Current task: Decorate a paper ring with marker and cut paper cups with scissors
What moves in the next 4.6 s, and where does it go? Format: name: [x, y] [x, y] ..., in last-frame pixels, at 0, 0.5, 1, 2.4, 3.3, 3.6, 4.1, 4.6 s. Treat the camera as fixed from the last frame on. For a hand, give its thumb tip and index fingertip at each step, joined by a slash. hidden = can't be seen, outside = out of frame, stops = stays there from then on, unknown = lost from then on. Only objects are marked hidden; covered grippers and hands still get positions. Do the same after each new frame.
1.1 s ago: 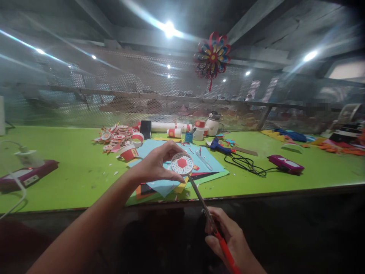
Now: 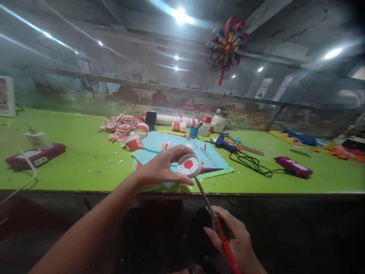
decorated white paper cup base with red center: [189, 165] [190, 167] [188, 166] [191, 179] [191, 178] [189, 178] stops
large scissors with red and yellow handles: [218, 227] [219, 230] [218, 230] [218, 238] [219, 239] [216, 237] [220, 244] [223, 244]
left hand: [194, 187]/[194, 159] [193, 181]/[197, 162] [190, 176]/[195, 168] [188, 192]/[200, 169] [189, 192]/[200, 171] [190, 192]/[201, 170] [188, 191]/[196, 168] [185, 193]/[199, 169]
right hand: [207, 225]/[210, 212] [208, 224]/[205, 216] [207, 225]/[203, 214] [212, 230]/[209, 220] [212, 232]/[206, 224] [212, 233]/[205, 223] [214, 245]/[205, 230] [220, 247]/[208, 232]

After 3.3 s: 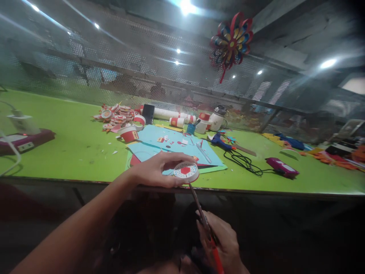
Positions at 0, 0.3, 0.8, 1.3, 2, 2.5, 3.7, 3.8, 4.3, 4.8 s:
decorated white paper cup base with red center: [186, 172] [185, 171] [184, 171] [183, 173] [182, 177] [182, 177] [180, 178] [180, 178] [180, 172] [184, 172]
large scissors with red and yellow handles: [208, 231] [206, 229] [209, 235] [212, 235] [210, 236] [210, 236] [214, 236] [213, 235] [208, 230] [206, 231]
left hand: [183, 185]/[196, 165] [185, 185]/[197, 165] [183, 185]/[192, 163] [180, 186]/[194, 164] [179, 190]/[197, 168] [179, 191]/[196, 168] [176, 190]/[191, 171] [177, 191]/[190, 175] [181, 187]/[185, 168] [184, 188]/[192, 164]
right hand: [202, 224]/[197, 216] [202, 225]/[196, 215] [203, 236]/[195, 222] [208, 238]/[198, 224] [204, 240]/[195, 228] [205, 240]/[196, 227] [206, 240]/[199, 231] [205, 243]/[198, 230] [201, 230]/[194, 217] [197, 230]/[191, 215]

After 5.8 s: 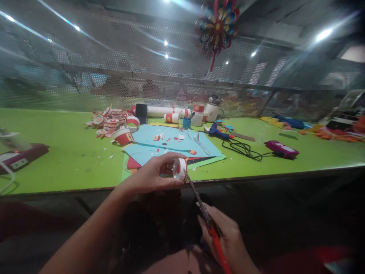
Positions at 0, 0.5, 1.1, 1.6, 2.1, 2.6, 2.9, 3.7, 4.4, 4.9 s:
decorated white paper cup base with red center: [180, 169] [179, 170] [174, 166] [178, 172] [184, 179] [190, 189] [190, 192] [176, 180] [176, 184] [172, 176]
large scissors with red and yellow handles: [210, 225] [211, 226] [220, 227] [230, 206] [217, 184] [224, 185] [222, 203] [235, 213] [234, 215] [240, 209]
left hand: [182, 183]/[185, 160] [181, 183]/[186, 161] [177, 176]/[184, 156] [180, 183]/[186, 166] [183, 192]/[193, 172] [189, 202]/[200, 183] [192, 207]/[200, 193] [175, 182]/[188, 180] [173, 183]/[187, 181] [168, 173]/[186, 173]
right hand: [203, 220]/[196, 207] [202, 223]/[195, 209] [212, 230]/[202, 211] [217, 211]/[210, 200] [198, 185]/[200, 174] [206, 192]/[204, 179] [205, 200]/[201, 190] [241, 218]/[224, 196] [240, 215]/[223, 197] [232, 217]/[222, 198]

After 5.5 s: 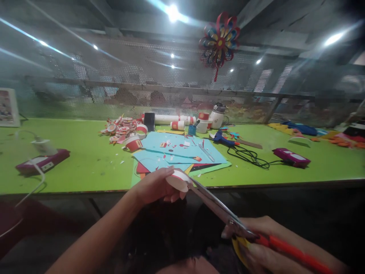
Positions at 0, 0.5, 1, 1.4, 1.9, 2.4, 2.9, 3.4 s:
large scissors with red and yellow handles: [243, 224] [241, 232] [236, 232] [235, 231] [232, 230] [231, 232] [233, 235] [232, 239]
left hand: [174, 168]/[187, 187] [177, 171]/[189, 186] [175, 174]/[188, 187] [176, 174]/[187, 188] [176, 174]/[187, 188] [176, 175]/[188, 188] [178, 176]/[189, 190] [178, 177]/[190, 192]

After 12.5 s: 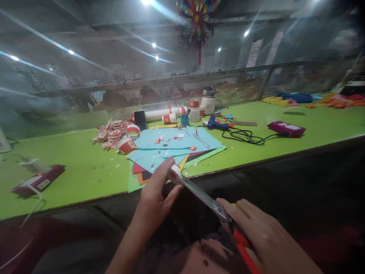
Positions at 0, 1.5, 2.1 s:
large scissors with red and yellow handles: [228, 221] [234, 220] [238, 218]
left hand: [177, 184]/[174, 160] [184, 190]/[177, 164] [183, 188]/[177, 167]
right hand: [233, 230]/[215, 204] [230, 228]/[221, 204] [234, 235]/[225, 232]

